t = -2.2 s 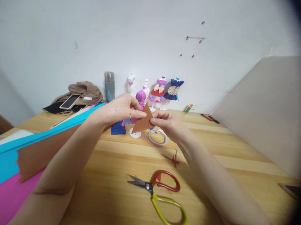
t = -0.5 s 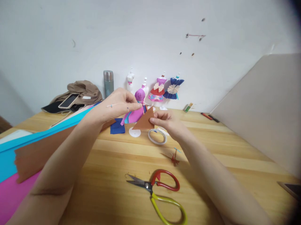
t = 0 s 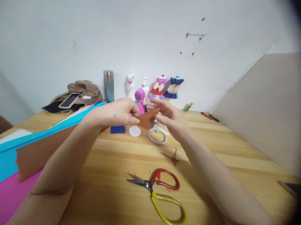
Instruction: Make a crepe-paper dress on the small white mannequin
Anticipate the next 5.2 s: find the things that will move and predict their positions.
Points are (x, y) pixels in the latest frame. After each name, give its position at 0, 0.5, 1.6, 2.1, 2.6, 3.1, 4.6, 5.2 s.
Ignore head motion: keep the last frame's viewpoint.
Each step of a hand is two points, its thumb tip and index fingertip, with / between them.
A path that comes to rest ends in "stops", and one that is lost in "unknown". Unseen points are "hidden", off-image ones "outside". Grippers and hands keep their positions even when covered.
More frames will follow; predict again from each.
brown crepe-paper triangle: (147, 120) (147, 121) (146, 118) (147, 124) (147, 129) (143, 122) (157, 110) (146, 119)
left hand: (137, 125)/(131, 124) (140, 122)/(140, 121) (142, 117)/(143, 116) (146, 111)/(144, 115) (147, 118)/(149, 118) (151, 103)/(135, 115) (154, 107)/(141, 119) (149, 115)/(139, 123)
right hand: (151, 117)/(149, 107) (151, 117)/(153, 117) (146, 122)/(145, 119) (150, 120)/(149, 127) unknown

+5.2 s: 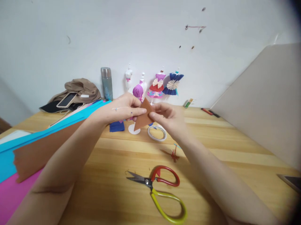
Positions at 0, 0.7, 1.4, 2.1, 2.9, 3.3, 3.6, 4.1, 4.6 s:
brown crepe-paper triangle: (144, 116) (146, 111) (145, 111) (146, 125) (148, 125) (149, 123) (156, 113) (153, 101) (152, 112)
left hand: (148, 112)/(137, 120) (139, 99)/(130, 108) (142, 110)/(132, 117) (143, 125)/(132, 123) (148, 123)/(136, 124) (153, 115)/(139, 121) (171, 118)/(149, 136) (167, 95)/(166, 107) (158, 105)/(153, 118)
right hand: (149, 111)/(151, 110) (148, 110)/(152, 114) (148, 112)/(151, 113) (153, 109)/(153, 111) (150, 117)/(154, 119) (153, 111)/(157, 117) (161, 121)/(155, 123) (174, 113)/(172, 95) (160, 106)/(161, 111)

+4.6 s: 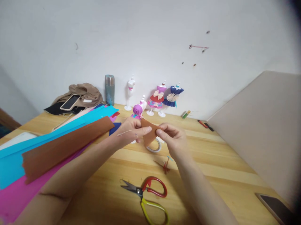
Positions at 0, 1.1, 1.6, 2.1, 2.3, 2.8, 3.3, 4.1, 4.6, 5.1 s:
brown crepe-paper triangle: (149, 133) (133, 143) (137, 158) (137, 156) (137, 156) stops
scissors with red and yellow handles: (141, 192) hidden (155, 163) (154, 159) (153, 157) (153, 159) stops
left hand: (155, 129)/(150, 137) (136, 139)/(135, 141) (142, 155)/(142, 157) (142, 153)/(142, 157) (142, 152)/(142, 158) (141, 152)/(142, 157) (140, 150)/(144, 154) stops

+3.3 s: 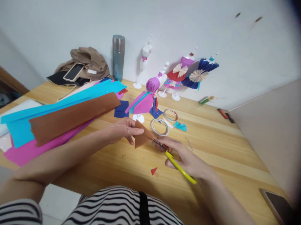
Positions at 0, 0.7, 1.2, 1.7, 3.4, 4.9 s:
right hand: (160, 161)/(151, 144) (159, 159)/(153, 149) (159, 157)/(161, 155) (160, 158)/(155, 152) (158, 154)/(151, 147) (155, 154)/(153, 152)

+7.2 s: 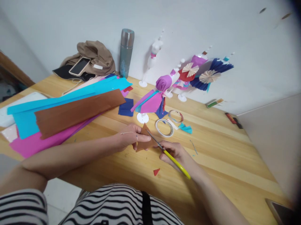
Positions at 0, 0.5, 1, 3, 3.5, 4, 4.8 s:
brown crepe-paper triangle: (145, 139) (145, 141) (148, 146) (149, 141) (151, 146) (164, 108) (159, 107)
scissors with red and yellow handles: hidden (161, 147) hidden (151, 155) (153, 151) stops
left hand: (154, 139)/(153, 144) (149, 136)/(150, 140) (151, 141)/(152, 145) (152, 135)/(149, 139) (155, 136)/(150, 138) (145, 104)/(133, 126) (156, 79)/(153, 89)

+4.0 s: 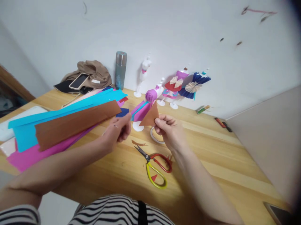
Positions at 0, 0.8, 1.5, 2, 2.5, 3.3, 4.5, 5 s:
brown crepe-paper triangle: (151, 116) (148, 116) (146, 116) (148, 125) (139, 145) (126, 158) stops
left hand: (136, 114)/(127, 133) (144, 93)/(144, 101) (153, 107)/(152, 102) (137, 103)/(134, 107) (138, 116)/(135, 116) (141, 119)/(136, 114) (152, 103)/(149, 100) (145, 110)/(140, 103)
right hand: (153, 119)/(156, 121) (150, 116)/(153, 120) (149, 117)/(151, 121) (151, 126)/(156, 128) (143, 144)/(148, 147) (158, 119)/(157, 122) (154, 105)/(153, 107) (154, 105)/(153, 107)

